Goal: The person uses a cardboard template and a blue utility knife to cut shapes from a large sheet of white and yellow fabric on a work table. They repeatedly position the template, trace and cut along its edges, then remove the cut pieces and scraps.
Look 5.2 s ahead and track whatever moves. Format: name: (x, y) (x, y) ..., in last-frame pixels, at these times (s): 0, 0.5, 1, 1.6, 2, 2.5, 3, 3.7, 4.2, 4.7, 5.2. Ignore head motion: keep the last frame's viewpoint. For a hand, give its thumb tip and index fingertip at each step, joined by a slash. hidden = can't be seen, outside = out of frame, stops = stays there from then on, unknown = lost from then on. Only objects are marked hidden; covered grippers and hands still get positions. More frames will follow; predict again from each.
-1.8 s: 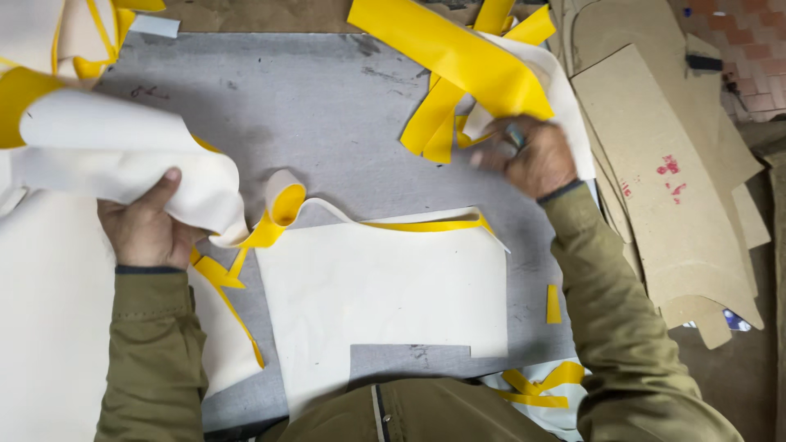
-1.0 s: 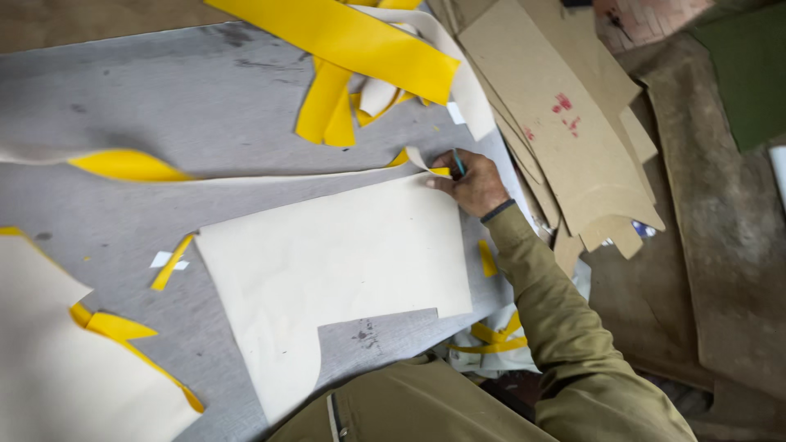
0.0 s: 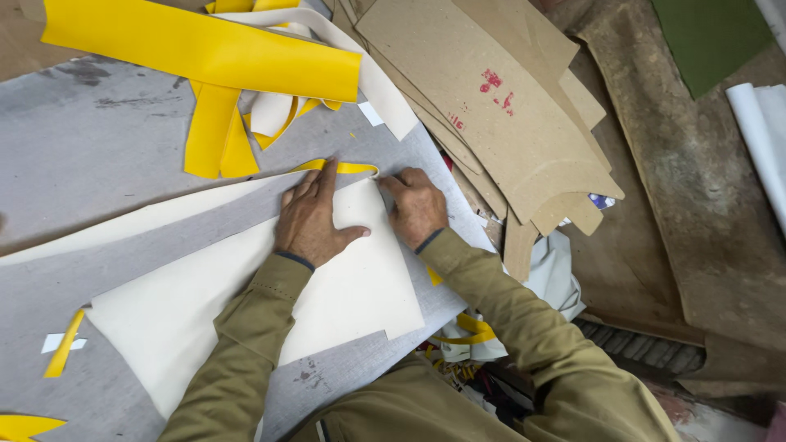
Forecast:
blue utility knife: (413, 203) (416, 221) (400, 219) (328, 41) (327, 46) (403, 196) (413, 246) (424, 301) (448, 300) (456, 283) (374, 298)
cardboard strip template: hidden hidden hidden hidden hidden (278, 167) (297, 315) (306, 332) (311, 331) (329, 331) (309, 334)
white fabric panel: (258, 295) (305, 282) (273, 295) (271, 307) (267, 306) (271, 302) (279, 299) stops
long narrow white and yellow fabric strip: (172, 211) (107, 224) (33, 259) stops
wide yellow strip with white back: (206, 47) (206, 47) (206, 47) (206, 47) (247, 75) (264, 120) stops
left hand: (365, 231)/(333, 160) (158, 178)/(162, 161) (195, 343)/(147, 329) (181, 346)/(161, 340) (187, 346)/(164, 341) (208, 363)/(109, 337) (218, 378)/(174, 311) (201, 403)/(187, 364) (208, 397)/(189, 366) (217, 404)/(213, 382) (237, 397)/(233, 373)
right hand: (402, 203)/(385, 182) (410, 230)/(413, 211) (386, 222)/(393, 206) (325, 64)/(323, 50) (339, 63)/(336, 50) (389, 178)/(392, 189) (409, 314)/(425, 316) (406, 310)/(414, 271) (427, 305)/(431, 286) (434, 297)/(439, 274) (358, 322)/(355, 292)

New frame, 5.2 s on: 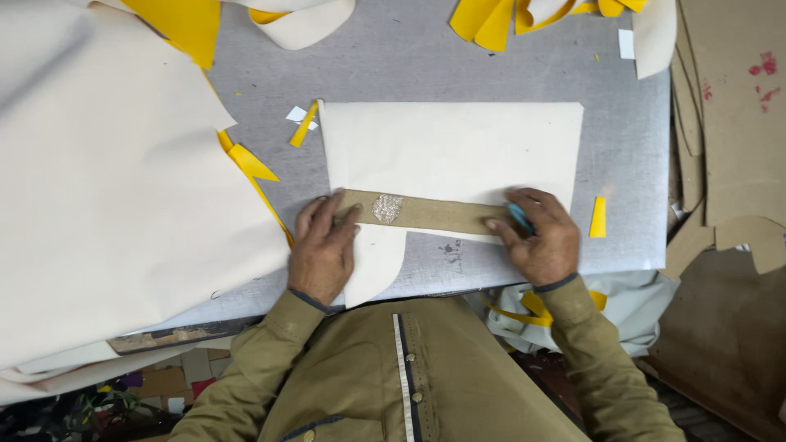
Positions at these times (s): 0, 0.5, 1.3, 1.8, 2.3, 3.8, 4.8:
blue utility knife: (519, 217) (571, 253) (526, 234) (497, 222) (697, 274) (548, 187) (409, 139)
small yellow fabric scrap: (598, 217) (598, 217) (598, 217) (598, 217) (618, 222) hidden hidden
left hand: (360, 234)/(367, 213) (358, 226)/(359, 205) (395, 263)/(388, 238) (408, 270)/(400, 236) (388, 224)/(408, 216) (392, 231)/(416, 205) (382, 212)/(392, 194)
right hand: (490, 231)/(503, 202) (536, 249)/(558, 229) (368, 204)/(354, 189) (481, 223)/(467, 211) (641, 255)/(631, 243) (553, 206)/(533, 186) (414, 175)/(396, 151)

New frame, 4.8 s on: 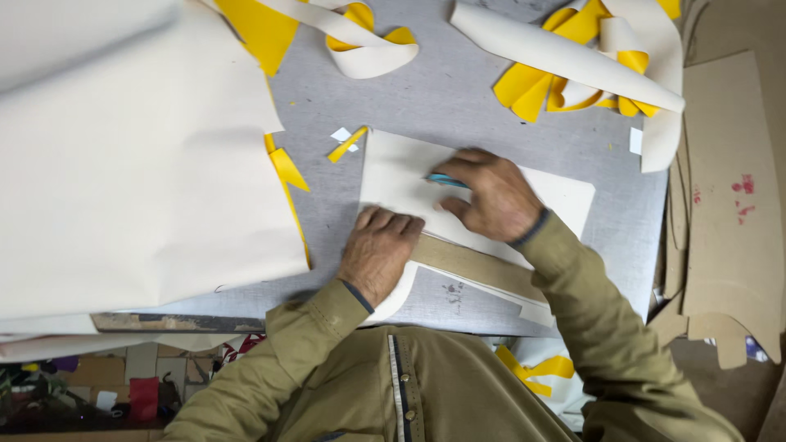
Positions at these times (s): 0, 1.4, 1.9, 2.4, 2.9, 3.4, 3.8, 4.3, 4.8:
blue utility knife: (447, 180) (552, 224) (536, 234) (587, 268) (572, 268) (602, 214) (586, 186) (568, 212) (394, 194)
cardboard strip template: (464, 263) (495, 234) (480, 239) (471, 237) (451, 237) (457, 239) (452, 240) (458, 240) (443, 245)
white fabric panel: (473, 221) (489, 193) (468, 199) (456, 197) (456, 197) (456, 197) (453, 198) (457, 200) (463, 194)
left hand: (406, 244)/(417, 228) (387, 162)/(380, 114) (367, 202)/(356, 164) (370, 250)/(377, 216) (356, 244)/(367, 220) (357, 245)/(367, 224) (353, 243)/(365, 225) (361, 253)/(374, 234) (424, 303)/(400, 243)
right hand: (446, 215)/(433, 190) (541, 231)/(541, 223) (523, 241)/(526, 232) (549, 268)/(594, 233) (547, 268)/(561, 245) (561, 212)/(595, 184) (554, 192)/(589, 163) (546, 206)/(569, 189) (391, 230)/(360, 234)

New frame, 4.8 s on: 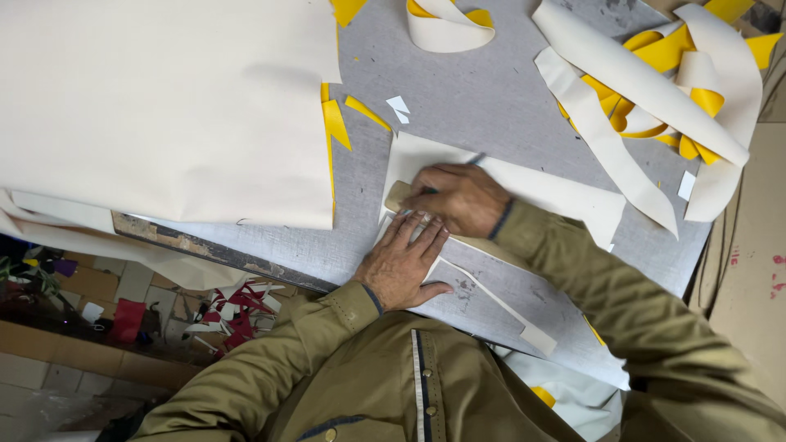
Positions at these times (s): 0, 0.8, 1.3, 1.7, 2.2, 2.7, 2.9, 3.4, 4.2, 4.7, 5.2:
blue utility knife: (454, 176) (416, 182) (469, 208) (574, 253) (618, 279) (439, 218) (450, 227) (541, 231) (532, 300) outside (609, 253)
cardboard strip template: (481, 241) (497, 241) (500, 235) (497, 231) (507, 229) (512, 232) (515, 234) (499, 292) stops
white fabric panel: (510, 196) (510, 196) (510, 196) (510, 196) (510, 196) (510, 196) (510, 196) (510, 196) (529, 185) (525, 188) (499, 190)
white and yellow fabric strip: hidden hidden hidden hidden hidden hidden hidden (502, 229) (493, 262) (703, 122) (699, 127)
left hand: (450, 291)/(442, 226) (451, 302)/(450, 240) (455, 299)/(446, 235) (457, 304)/(458, 235) (416, 192)/(425, 194) (413, 185)/(459, 208) (423, 188)/(456, 203) (418, 254)/(465, 205) (411, 272)/(443, 166) (430, 168)/(418, 133) (418, 165)/(403, 132)
right hand: (439, 210)/(411, 205) (427, 185)/(418, 174) (447, 208)/(442, 190) (578, 264)/(572, 253) (619, 286)/(605, 269) (424, 216)/(410, 197) (446, 233)/(431, 212) (522, 254)/(537, 223) (525, 317)/(527, 311) (747, 152)/(761, 161) (579, 255)/(595, 250)

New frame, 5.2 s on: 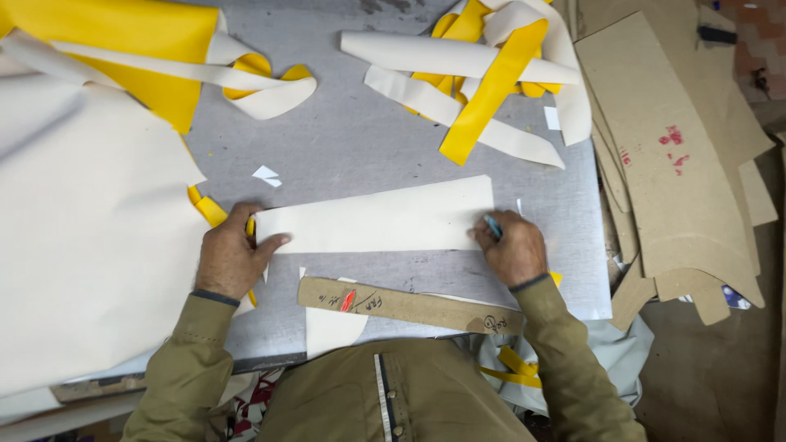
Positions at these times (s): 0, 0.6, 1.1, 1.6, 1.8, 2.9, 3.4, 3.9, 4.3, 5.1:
blue utility knife: (493, 227) (495, 272) (429, 239) (458, 232) (422, 255) (498, 251) (497, 252) (490, 250) (479, 210) (274, 169)
cardboard strip template: (410, 307) (402, 271) (368, 230) (386, 230) (377, 243) (388, 244) (384, 244) (378, 250) (359, 258) (357, 264)
curved white fabric offcut with thin tail: (333, 330) (333, 330) (363, 293) (204, 386) (230, 392) hidden hidden hidden hidden hidden
left hand: (289, 240)/(263, 219) (265, 274)/(261, 246) (357, 308)/(335, 265) (215, 363)/(225, 327) (284, 286)/(276, 244) (286, 271)/(286, 245) (279, 271)/(281, 243) (269, 282)/(269, 248) (342, 308)/(320, 269) (363, 324)/(327, 277)
right hand: (471, 241)/(482, 229) (458, 295)/(442, 265) (421, 249)/(406, 225) (438, 244)/(424, 218) (416, 261)/(405, 233) (477, 259)/(499, 228) (477, 256)/(487, 241) (474, 259)/(484, 245) (465, 217)/(464, 199) (289, 224)/(265, 234)

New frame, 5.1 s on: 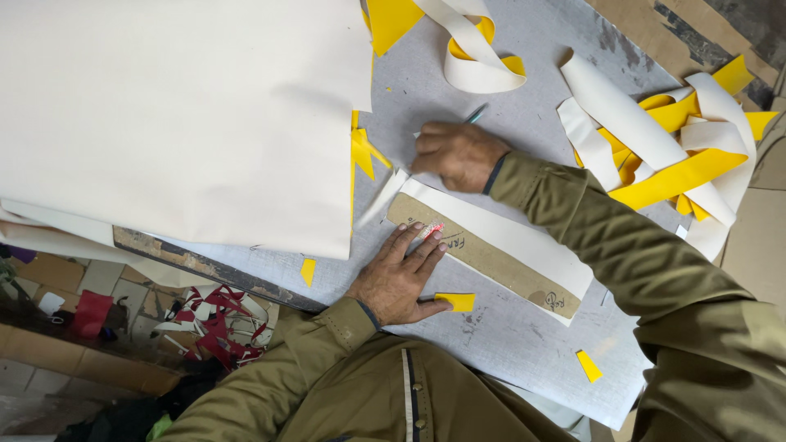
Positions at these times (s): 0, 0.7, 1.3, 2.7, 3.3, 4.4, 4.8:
blue utility knife: (464, 120) (490, 231) (614, 304) (556, 310) (480, 252) (535, 261) (593, 368)
cardboard strip template: (484, 257) (498, 253) (497, 251) (515, 252) (502, 245) (478, 286) (478, 286)
white fabric panel: (494, 236) (494, 236) (494, 236) (494, 236) (494, 236) (538, 223) (534, 216)
white and yellow fabric strip: hidden hidden hidden hidden hidden (511, 246) (557, 384)
left hand: (447, 307)/(437, 246) (454, 306)/(443, 249) (497, 337)/(513, 262) (519, 250)/(524, 255) (512, 248)/(512, 243) (470, 255)/(480, 206) (447, 230)/(455, 175)
right hand: (438, 179)/(413, 176) (460, 226)/(456, 210) (588, 297)/(584, 283) (550, 326)/(544, 307) (458, 255)/(453, 229) (520, 271)/(537, 249) (575, 381)/(567, 369)

